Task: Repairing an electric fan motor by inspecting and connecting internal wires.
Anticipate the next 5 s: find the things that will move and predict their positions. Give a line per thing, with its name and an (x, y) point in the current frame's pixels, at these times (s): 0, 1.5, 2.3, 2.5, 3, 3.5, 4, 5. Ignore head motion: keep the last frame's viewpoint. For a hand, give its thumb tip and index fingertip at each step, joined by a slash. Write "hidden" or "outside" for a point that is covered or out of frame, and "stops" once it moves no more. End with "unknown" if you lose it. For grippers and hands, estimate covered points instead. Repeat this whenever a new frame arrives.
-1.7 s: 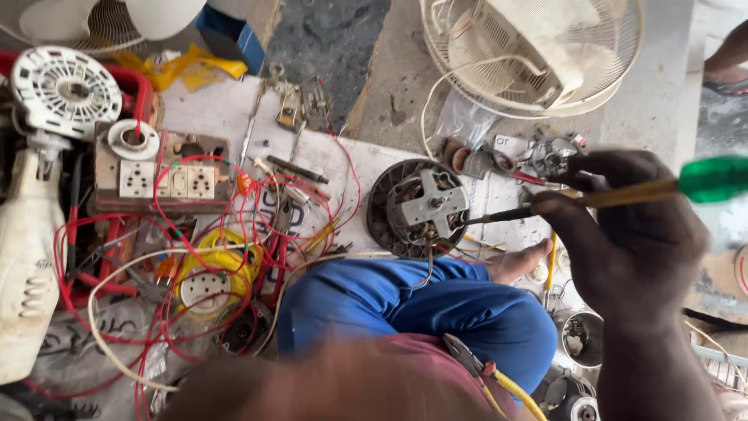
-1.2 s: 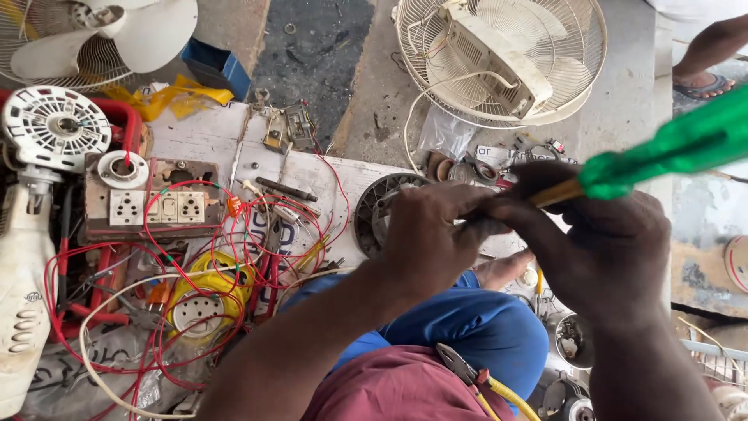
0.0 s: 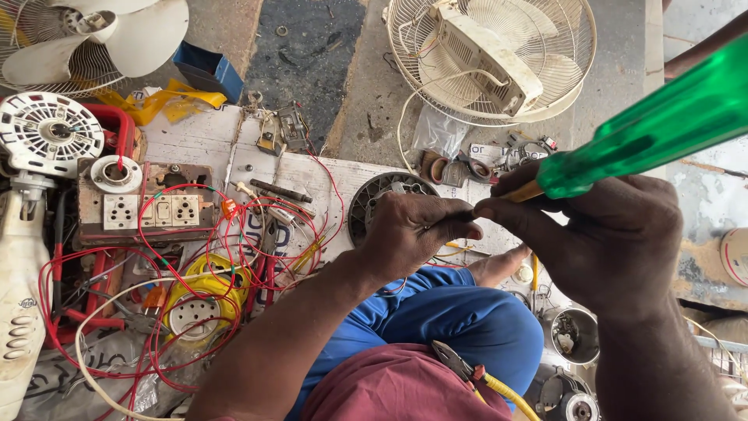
green-handled screwdriver: (545, 185) hidden (579, 141) (574, 187) (577, 200) (557, 195) (577, 156) (577, 145)
round fan motor with metal bracket: (395, 215) (412, 217) (410, 219) (408, 232) (409, 217) (406, 219) stops
left hand: (474, 234)/(476, 213) (434, 248)/(439, 185) (434, 250)/(438, 166) (472, 252)/(471, 201) (465, 245)/(468, 230) (442, 247)/(457, 219) (447, 250)/(422, 187) (472, 228)/(481, 201)

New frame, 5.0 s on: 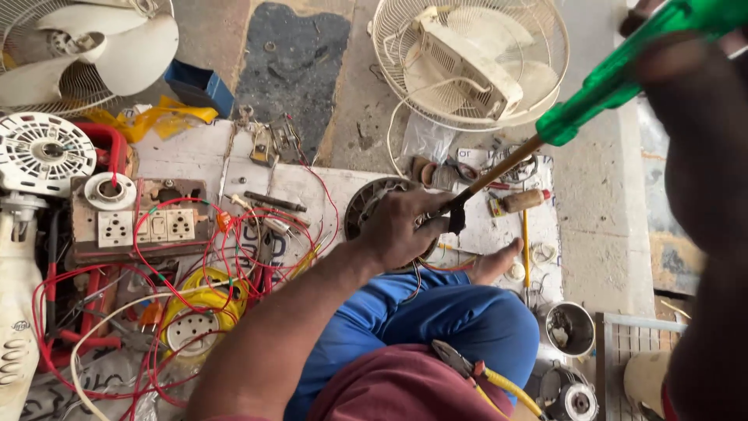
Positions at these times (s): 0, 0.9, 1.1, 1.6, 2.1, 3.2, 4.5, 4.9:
green-handled screwdriver: (542, 137) (524, 159) (528, 147) (544, 148) (542, 150) (538, 159) stops
left hand: (455, 223)/(461, 197) (451, 223)/(451, 210) stops
right hand: (636, 79)/(627, 58) (635, 110)/(602, 88) (646, 93)/(616, 69) (645, 111)/(626, 92) (648, 105)/(622, 84) (620, 123)/(608, 117) (632, 124)/(593, 113) (619, 133)/(608, 108)

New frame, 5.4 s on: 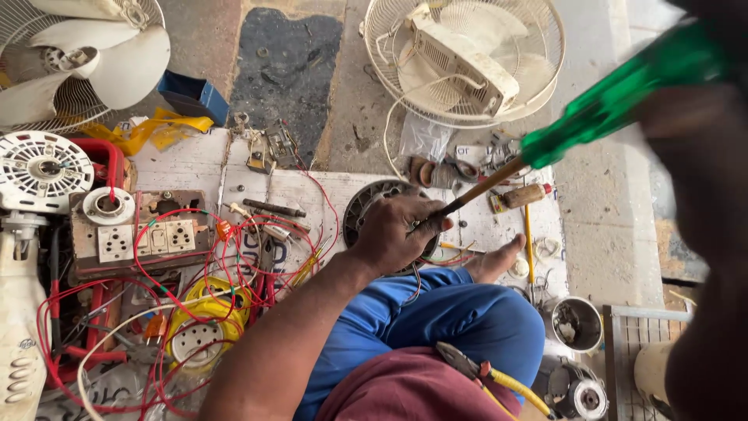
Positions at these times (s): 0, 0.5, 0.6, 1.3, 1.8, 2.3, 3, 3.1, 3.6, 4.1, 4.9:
green-handled screwdriver: (525, 159) (527, 153) (521, 156) (539, 161) (533, 161) (537, 171) (537, 144) (523, 165) (518, 162) (502, 132) (492, 106)
left hand: (452, 225)/(448, 210) (451, 223)/(448, 210) (452, 224)/(448, 215) (452, 226)/(451, 213) (453, 227)/(449, 218) (455, 228)/(451, 218) (452, 225)/(452, 214) (451, 228)/(451, 216) (448, 231)/(447, 218) (434, 208)/(432, 200) (418, 201)/(436, 180)
right hand: (623, 124)/(601, 85) (612, 122)/(593, 101) (609, 122)/(594, 105) (619, 116)/(592, 99) (609, 119)/(590, 114) (658, 124)/(627, 125) (607, 112)/(600, 91) (609, 112)/(601, 85) (596, 124)/(584, 93) (544, 78)/(560, 54) (533, 85)/(527, 37)

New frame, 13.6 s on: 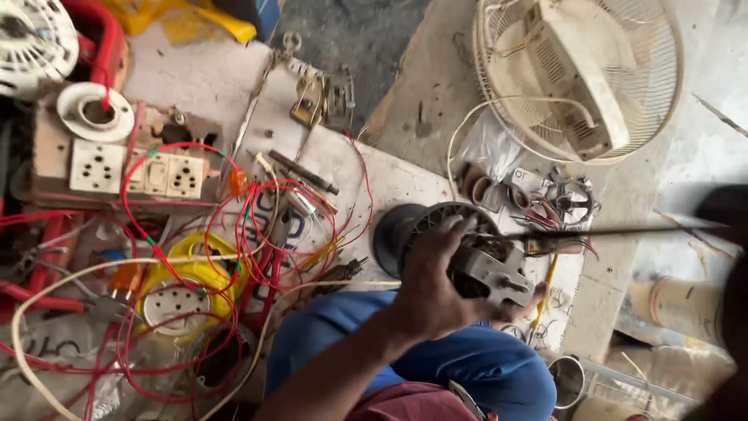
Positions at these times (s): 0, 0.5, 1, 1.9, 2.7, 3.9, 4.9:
green-handled screwdriver: hidden (713, 232) outside outside outside outside outside
left hand: (506, 315)/(467, 218) (500, 312)/(450, 230) (570, 310)/(599, 273) (589, 293)/(598, 263) (569, 277)/(585, 260) (508, 254)/(510, 243) (500, 251)/(500, 242)

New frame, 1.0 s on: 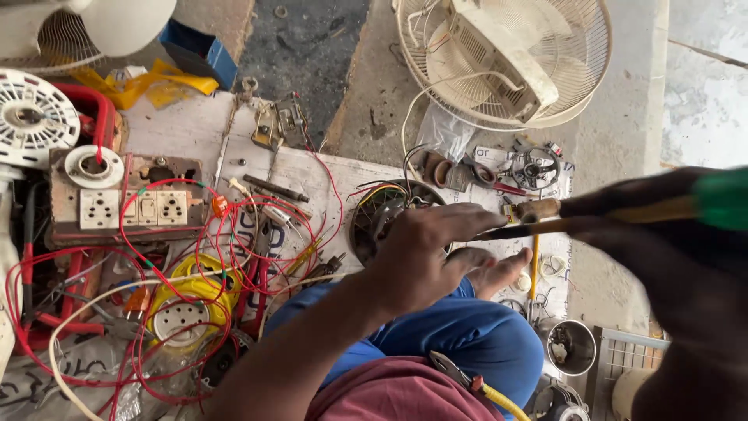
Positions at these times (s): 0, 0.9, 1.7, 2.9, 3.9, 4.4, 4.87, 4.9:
green-handled screwdriver: (690, 207) (626, 206) (626, 178) (648, 200) (690, 203) (735, 211) (735, 217) (731, 220)
round fan motor with metal bracket: (400, 225) (400, 225) (411, 228) (422, 226) stops
left hand: (488, 259)/(501, 221) (505, 244)/(507, 216) (495, 236)/(504, 218) (449, 228)/(447, 217) stops
right hand: (648, 231)/(651, 214) (551, 225)/(592, 205) (610, 216)/(647, 149) outside outside outside outside outside

